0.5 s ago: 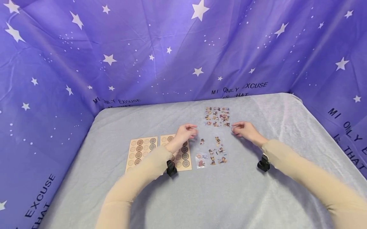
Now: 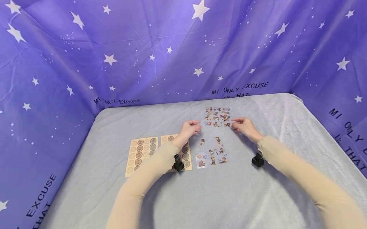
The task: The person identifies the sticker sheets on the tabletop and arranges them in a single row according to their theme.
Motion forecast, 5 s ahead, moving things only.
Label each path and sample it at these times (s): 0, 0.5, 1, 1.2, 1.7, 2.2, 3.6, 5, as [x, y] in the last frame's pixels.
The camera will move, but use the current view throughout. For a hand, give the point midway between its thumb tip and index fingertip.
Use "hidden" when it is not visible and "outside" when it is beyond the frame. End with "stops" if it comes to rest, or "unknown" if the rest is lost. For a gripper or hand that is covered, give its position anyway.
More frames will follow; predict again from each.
clear sheet full of cartoon stickers: [218, 117] [218, 117] [218, 117] [218, 117] [218, 116] [217, 117] [220, 118] [236, 129]
left hand: [204, 124] [205, 121] [207, 117] [207, 117] [207, 117] [207, 119] [211, 119] [225, 131]
right hand: [236, 123] [235, 118] [235, 116] [235, 115] [235, 117] [233, 118] [238, 117] [255, 129]

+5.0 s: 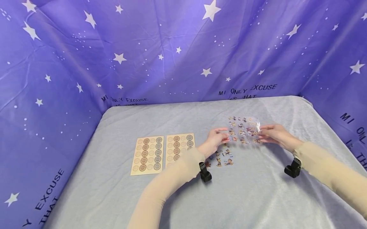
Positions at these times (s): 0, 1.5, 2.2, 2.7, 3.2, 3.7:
clear sheet full of cartoon stickers: [244, 130] [257, 147] [256, 150] [256, 150] [256, 150] hidden
left hand: [232, 133] [247, 153] stops
right hand: [263, 131] [274, 147] stops

